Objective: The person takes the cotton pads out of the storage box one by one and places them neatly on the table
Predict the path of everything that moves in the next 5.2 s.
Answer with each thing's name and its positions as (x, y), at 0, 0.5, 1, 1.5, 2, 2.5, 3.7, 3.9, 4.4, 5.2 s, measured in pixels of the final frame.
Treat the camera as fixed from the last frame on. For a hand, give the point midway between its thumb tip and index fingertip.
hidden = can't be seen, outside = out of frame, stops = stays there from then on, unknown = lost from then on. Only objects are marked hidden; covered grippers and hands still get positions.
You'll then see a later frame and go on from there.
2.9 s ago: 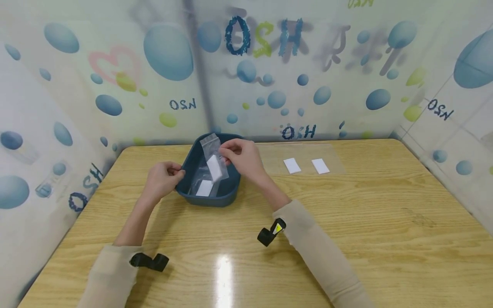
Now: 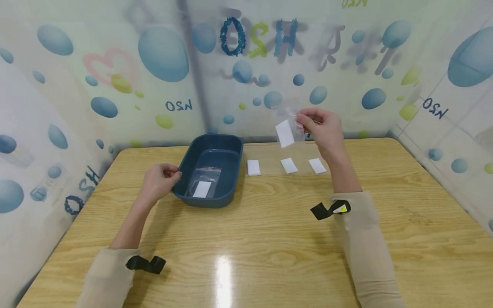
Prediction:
clear zip bag with white cotton pad: (286, 129) (304, 126) (321, 127) (335, 129) (345, 137) (346, 150) (350, 157) (349, 157) stops
right hand: (293, 116) (312, 112) (330, 113) (342, 116) (351, 122) (351, 137) (354, 144) (354, 145) (351, 147) (353, 151)

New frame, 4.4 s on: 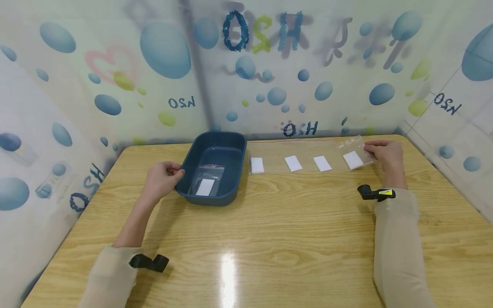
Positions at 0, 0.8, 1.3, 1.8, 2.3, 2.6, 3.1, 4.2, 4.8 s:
right hand: (358, 145) (360, 148) (365, 145) (366, 135) (357, 123) (349, 117) (333, 110) (292, 115) (271, 124)

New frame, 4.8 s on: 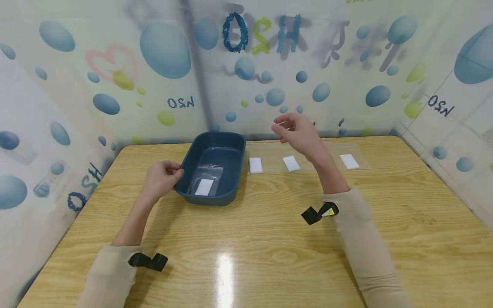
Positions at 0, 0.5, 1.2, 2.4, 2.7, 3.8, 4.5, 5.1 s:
right hand: (270, 125) (251, 135) (230, 146) (212, 169) (211, 172) (211, 176) (212, 170) (206, 162)

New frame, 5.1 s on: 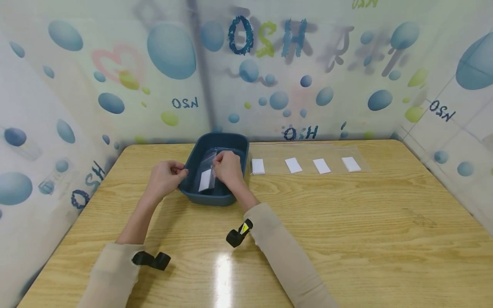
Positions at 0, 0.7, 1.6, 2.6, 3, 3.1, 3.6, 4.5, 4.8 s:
clear zip bag with white cotton pad: (206, 175) (205, 170) (214, 161) (236, 160) (246, 160) (249, 160) (262, 165) (278, 180) (281, 185)
right hand: (210, 162) (209, 158) (221, 150) (243, 149) (254, 149) (257, 150) (268, 155) (284, 169) (286, 174)

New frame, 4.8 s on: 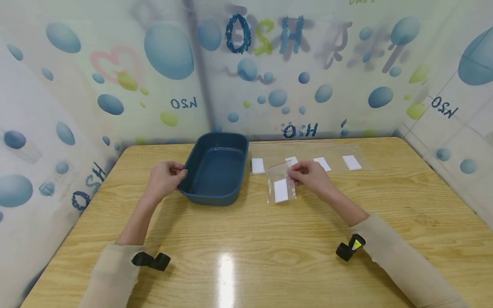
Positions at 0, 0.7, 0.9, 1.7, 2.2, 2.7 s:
right hand: (285, 173) (289, 181) (290, 181) (293, 185) (296, 183) unknown

